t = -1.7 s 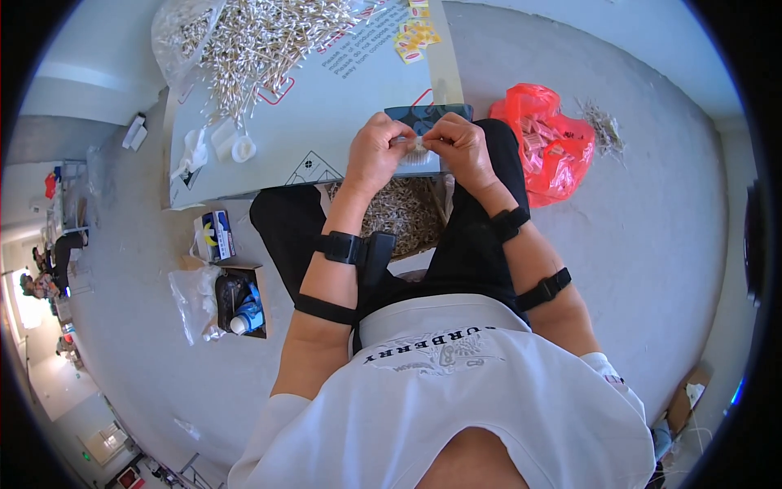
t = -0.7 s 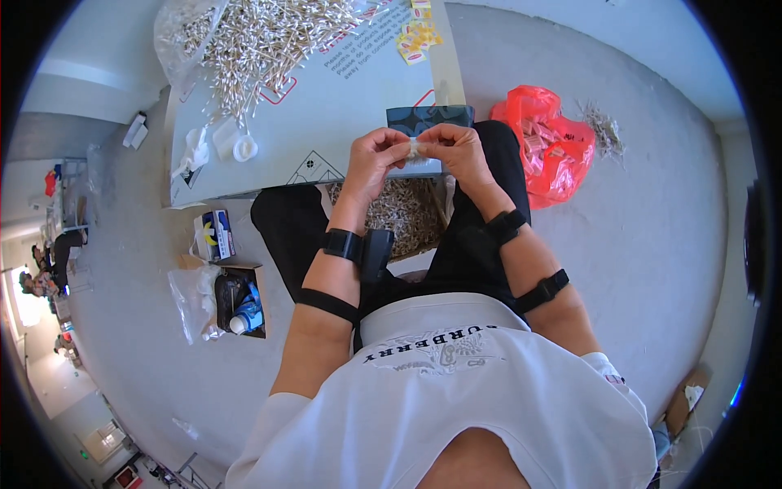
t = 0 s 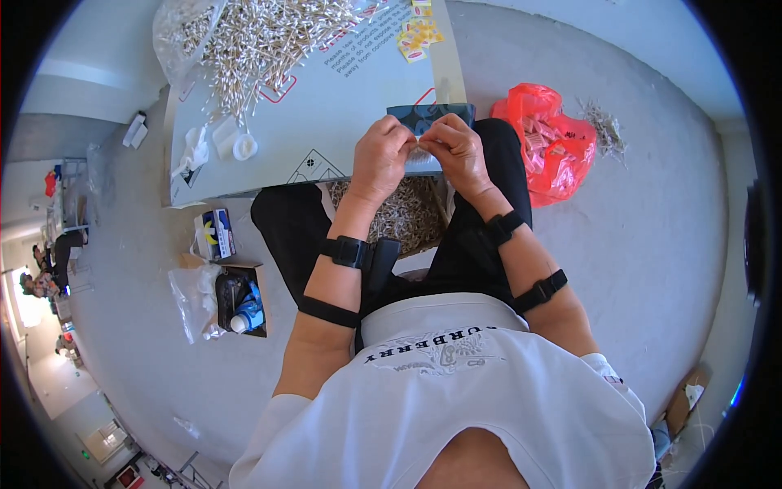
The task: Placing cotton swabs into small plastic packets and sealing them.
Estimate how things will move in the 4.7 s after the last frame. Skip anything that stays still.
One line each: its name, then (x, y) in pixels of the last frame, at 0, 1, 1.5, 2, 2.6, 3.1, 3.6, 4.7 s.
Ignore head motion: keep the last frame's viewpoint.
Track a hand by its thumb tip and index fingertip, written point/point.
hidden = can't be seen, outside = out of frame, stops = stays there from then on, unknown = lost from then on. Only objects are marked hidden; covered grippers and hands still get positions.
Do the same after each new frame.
small clear packet of cotton swabs: (419, 152) (414, 145) (415, 144) (416, 145) (415, 146) (417, 137) (401, 153) (411, 142)
left hand: (412, 145)/(409, 141) (412, 148)/(406, 134) (410, 147)/(409, 132) (409, 144)/(410, 129) (408, 140)/(403, 133) (423, 152)/(416, 129) (412, 169)/(405, 139) (411, 154)/(414, 127)
right hand: (422, 145)/(424, 138) (422, 139)/(429, 136) (421, 141)/(424, 139) (422, 140)/(424, 137) (423, 136)/(427, 133) (432, 134)/(434, 136) (424, 158)/(428, 155) (434, 150)/(447, 147)

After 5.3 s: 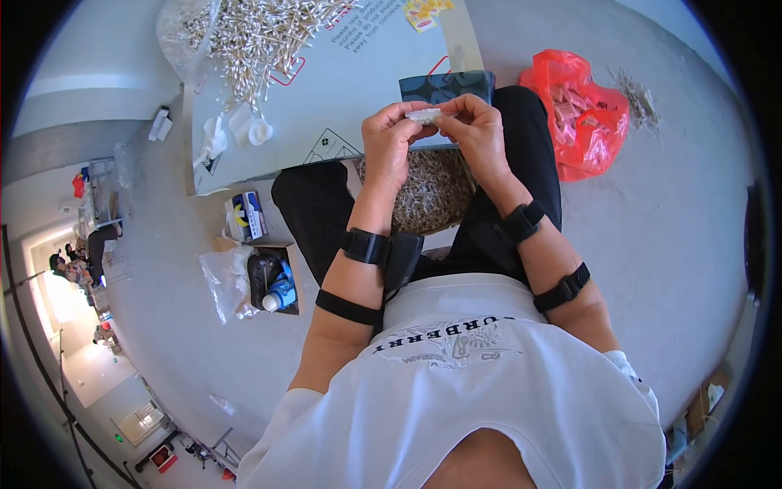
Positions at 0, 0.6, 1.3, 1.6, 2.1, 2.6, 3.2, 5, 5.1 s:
left hand: (422, 116)/(429, 106) (416, 116)/(424, 108) (417, 119)/(425, 104) (414, 113)/(410, 105) (418, 100)/(417, 114) (416, 105)/(419, 114) (419, 108)/(418, 117) (403, 111)/(401, 110) (406, 111)/(401, 110)
right hand: (434, 117)/(439, 114) (425, 117)/(435, 116) (429, 115)/(437, 113) (433, 112)/(439, 112) (429, 118)/(433, 117) (428, 118)/(436, 119) (430, 113)/(434, 116) (421, 121)/(424, 129) (421, 120)/(425, 128)

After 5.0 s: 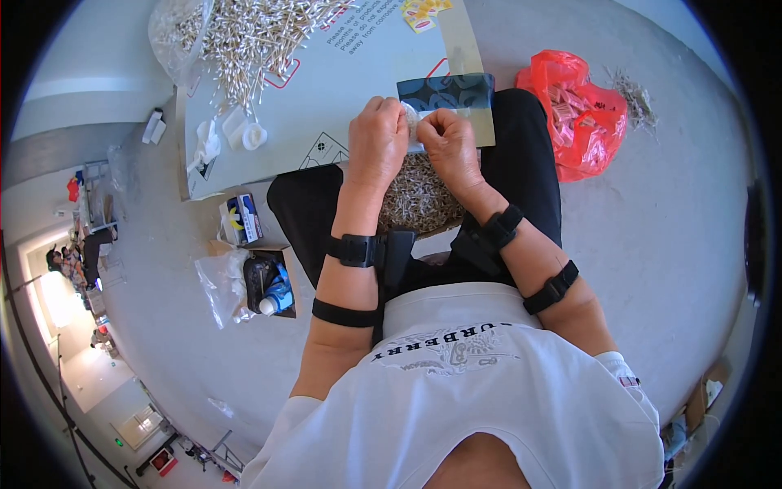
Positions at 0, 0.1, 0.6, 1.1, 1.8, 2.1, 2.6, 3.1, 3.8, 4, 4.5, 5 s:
left hand: (401, 115)/(398, 115) (404, 115)/(399, 114) (404, 118)/(396, 118) (400, 115)/(400, 111) (385, 110)/(381, 109) (374, 100)/(369, 101) (383, 114)/(379, 114) (395, 122)/(390, 120) (388, 115)/(383, 115) (380, 107)/(377, 107) (395, 125)/(392, 125) (385, 116)/(380, 117)
right hand: (419, 125)/(422, 133) (419, 124)/(422, 132) (417, 122)/(423, 131) (416, 123)/(424, 132) (418, 123)/(424, 132) (418, 123)/(424, 132) (417, 125)/(417, 108) (401, 147)/(404, 117) (409, 145)/(406, 122) (409, 146)/(406, 123) (403, 142)/(403, 105) (407, 139)/(403, 115)

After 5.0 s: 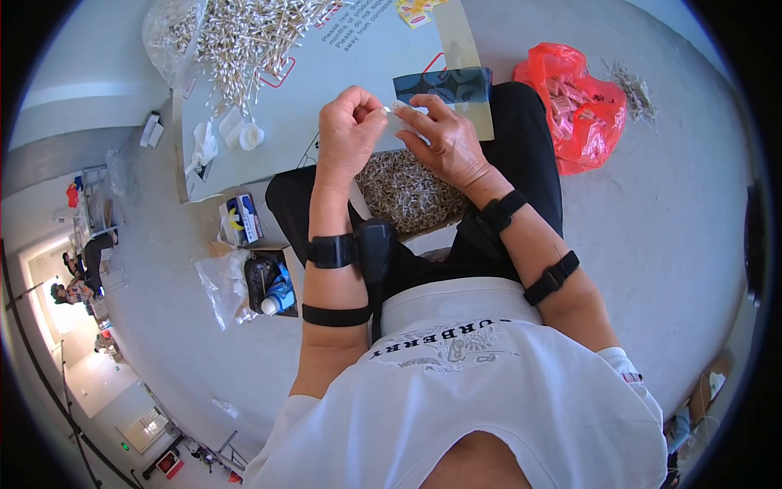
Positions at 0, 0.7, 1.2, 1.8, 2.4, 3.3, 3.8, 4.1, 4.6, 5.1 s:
wooden cotton swab with white tips: (393, 112) (370, 98) (351, 107) (331, 71) (311, 36) stops
wooden cotton swab with white tips: hidden hidden hidden hidden (287, 71) (386, 109) (392, 109) (396, 108) hidden hidden
left hand: (382, 112)/(377, 113) (350, 96)/(348, 100) (315, 115)/(315, 110) (313, 100)/(313, 98) (289, 82)/(288, 78) (359, 112)/(367, 107) (384, 113)/(392, 107) (393, 109)/(392, 104) (402, 111)/(398, 108) (397, 111)/(392, 108)

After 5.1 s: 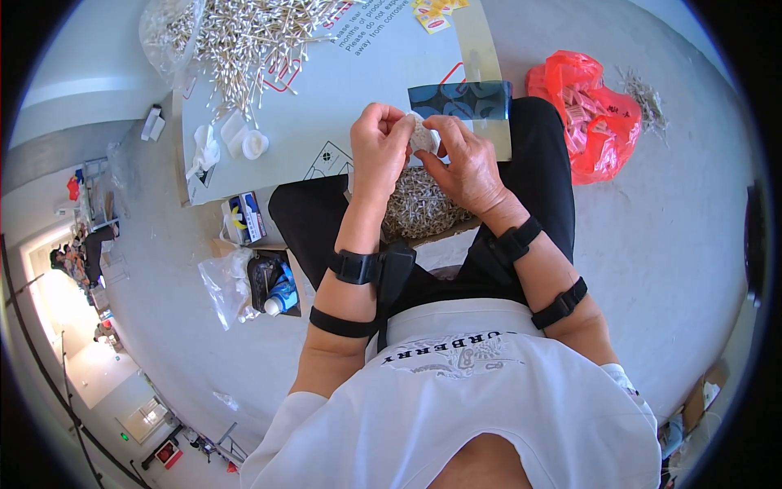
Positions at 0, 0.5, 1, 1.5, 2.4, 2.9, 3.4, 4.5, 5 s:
small clear packet of cotton swabs: (423, 137) (424, 132) (427, 137) (430, 134) (434, 128) (429, 129) (433, 131) (442, 144) (440, 138)
left hand: (411, 126)/(405, 123) (413, 132)/(419, 107) (413, 131)/(420, 117) (422, 134)/(421, 125) (423, 131)/(417, 107) (427, 132)/(421, 122) (424, 132)/(421, 116) (413, 160)/(421, 136) (409, 166)/(421, 135)
right hand: (423, 155)/(428, 125) (432, 151)/(436, 121) (433, 150)/(436, 126) (440, 136)/(440, 127) (448, 105)/(454, 115) (446, 111)/(447, 121) (439, 128)/(450, 118) (434, 162)/(444, 114) (427, 167)/(450, 109)

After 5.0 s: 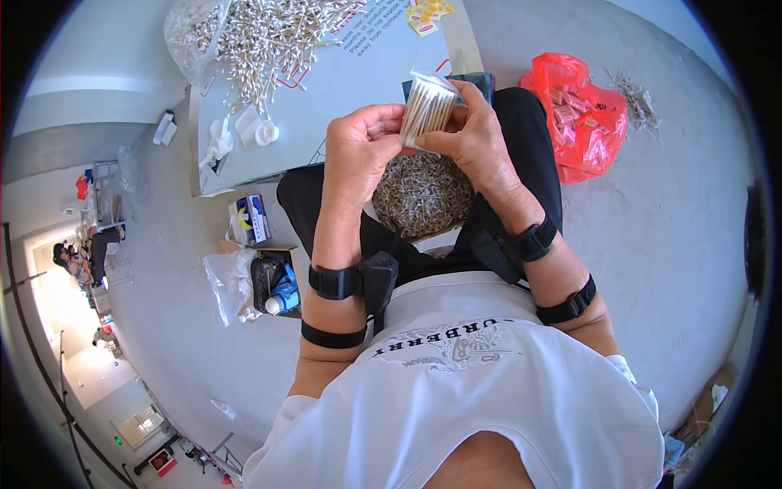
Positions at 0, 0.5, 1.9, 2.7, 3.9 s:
left hand: (401, 135)/(411, 110) (403, 138)/(410, 113) (415, 148)/(416, 127) (428, 119)/(409, 103) (410, 114)/(408, 96)

